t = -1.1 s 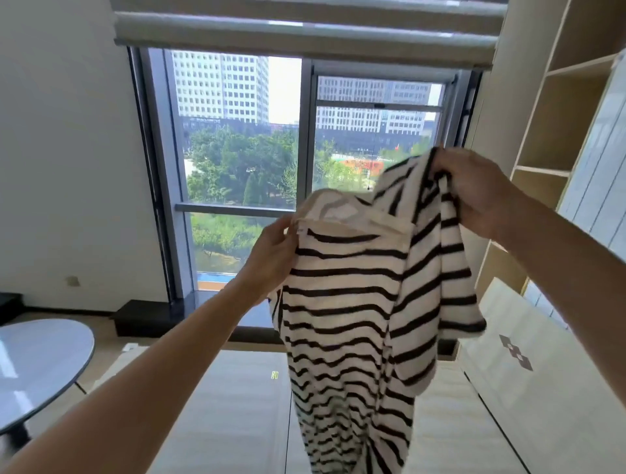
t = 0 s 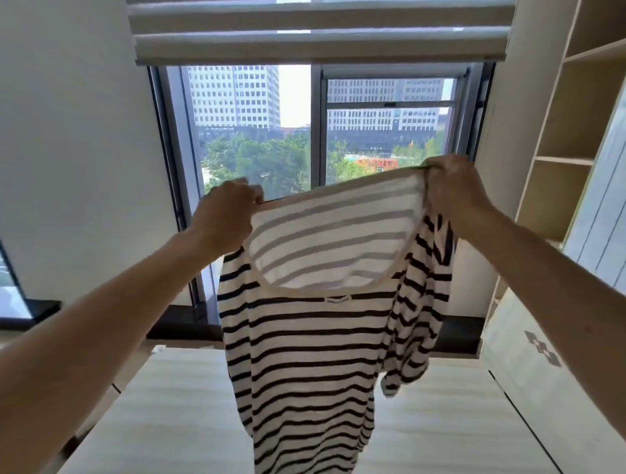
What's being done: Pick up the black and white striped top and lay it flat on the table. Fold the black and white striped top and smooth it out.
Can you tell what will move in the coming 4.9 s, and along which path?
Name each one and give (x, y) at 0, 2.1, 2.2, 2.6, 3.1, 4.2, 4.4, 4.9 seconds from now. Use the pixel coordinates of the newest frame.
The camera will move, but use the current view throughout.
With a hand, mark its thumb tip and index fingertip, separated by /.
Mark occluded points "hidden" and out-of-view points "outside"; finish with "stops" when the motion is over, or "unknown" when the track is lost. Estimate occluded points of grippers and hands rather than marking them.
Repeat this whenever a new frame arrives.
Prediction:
black and white striped top: (323, 327) hidden (301, 444) outside outside outside outside outside

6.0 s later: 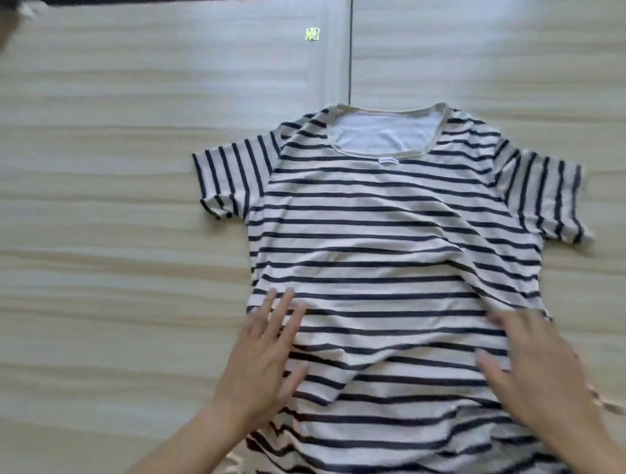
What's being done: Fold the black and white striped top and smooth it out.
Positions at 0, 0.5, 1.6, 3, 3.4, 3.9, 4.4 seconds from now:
black and white striped top: (396, 298) (387, 271) (408, 268) (388, 255) (384, 253) (388, 277) (436, 390)
left hand: (310, 368)/(307, 316) (225, 177)/(198, 189) (346, 212)/(315, 175) (396, 239)/(368, 200) (332, 149)/(326, 116) (320, 133)/(326, 137) (293, 243)/(305, 238)
right hand: (464, 349)/(476, 315) (352, 240)/(373, 208) (377, 228)/(390, 204) (435, 156)/(454, 119) (440, 154)/(452, 113) (462, 159)/(462, 164) (613, 294)/(596, 271)

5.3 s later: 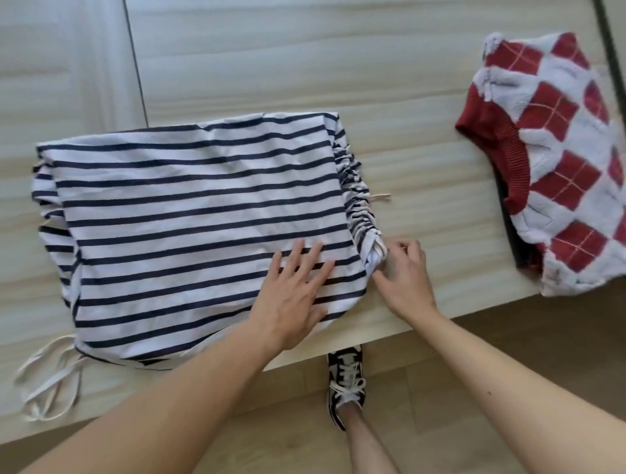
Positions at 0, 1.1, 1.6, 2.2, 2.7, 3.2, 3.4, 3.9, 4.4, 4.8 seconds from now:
black and white striped top: (205, 235) (212, 228) (231, 226) (254, 211) (206, 209) (115, 208) (128, 221) (133, 213) (109, 220) (201, 231)
left hand: (328, 301)/(330, 253) (348, 296)/(342, 269) (392, 251)/(392, 264) (441, 174)/(428, 198) (351, 199)/(338, 204) (201, 200)/(213, 160) (181, 239)/(197, 201) (222, 224)/(205, 183) (219, 167)/(213, 161) (195, 245)/(190, 212)
right hand: (374, 272)/(378, 258) (567, 214)/(568, 200) (610, 191)/(593, 185) (418, 202)/(413, 217) (462, 142)/(457, 126) (191, 72)/outside (193, 189)/(151, 136) (366, 126)/(369, 156) (113, 148)/(109, 161) (256, 216)/(252, 194)

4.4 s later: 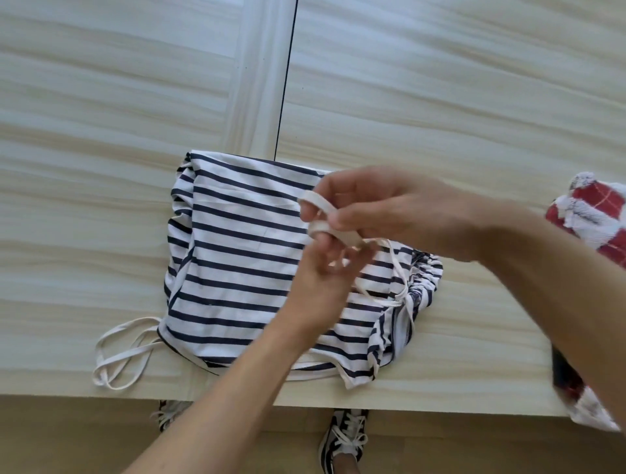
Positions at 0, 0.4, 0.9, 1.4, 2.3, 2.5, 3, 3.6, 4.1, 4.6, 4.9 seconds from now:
black and white striped top: (289, 264) (298, 265) (282, 258) (227, 264) (300, 268) (303, 267) (303, 267) (298, 267) (299, 273) (272, 300) (233, 269)
left hand: (378, 245)/(377, 239) (297, 279)/(297, 247) (151, 339)/(129, 300) (37, 288)/(47, 311) (204, 297)/(218, 270) (229, 315)/(232, 281) (255, 325)/(269, 274) (420, 364)/(410, 304) (366, 347)/(376, 330) (237, 417)/(274, 381) (145, 284)/(166, 252)
right hand: (333, 223)/(313, 224) (349, 268)/(348, 245) (155, 337)/(133, 316) (116, 323)/(127, 327) (309, 286)/(307, 278) (298, 287)/(305, 273) (311, 308)/(316, 265) (406, 211)/(438, 177) (432, 271)/(436, 267) (373, 316)/(374, 297) (310, 202)/(321, 183)

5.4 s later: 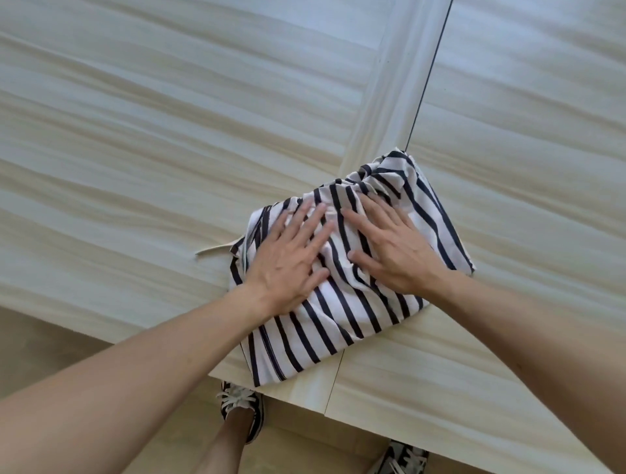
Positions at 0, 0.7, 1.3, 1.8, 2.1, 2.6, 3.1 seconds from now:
black and white striped top: (342, 269) (333, 260) (299, 267) (297, 281) (290, 290) (516, 321) outside
left hand: (327, 266)/(330, 219) (361, 283)/(356, 224) (201, 185)/(214, 180) (300, 230)/(302, 181) (284, 258)/(266, 235) (510, 302)/(515, 269) outside
right hand: (353, 249)/(347, 207) (418, 217)/(428, 217) (248, 327)/(254, 313) (314, 320)/(357, 275) (324, 316)/(360, 298) (526, 370)/(569, 366) outside

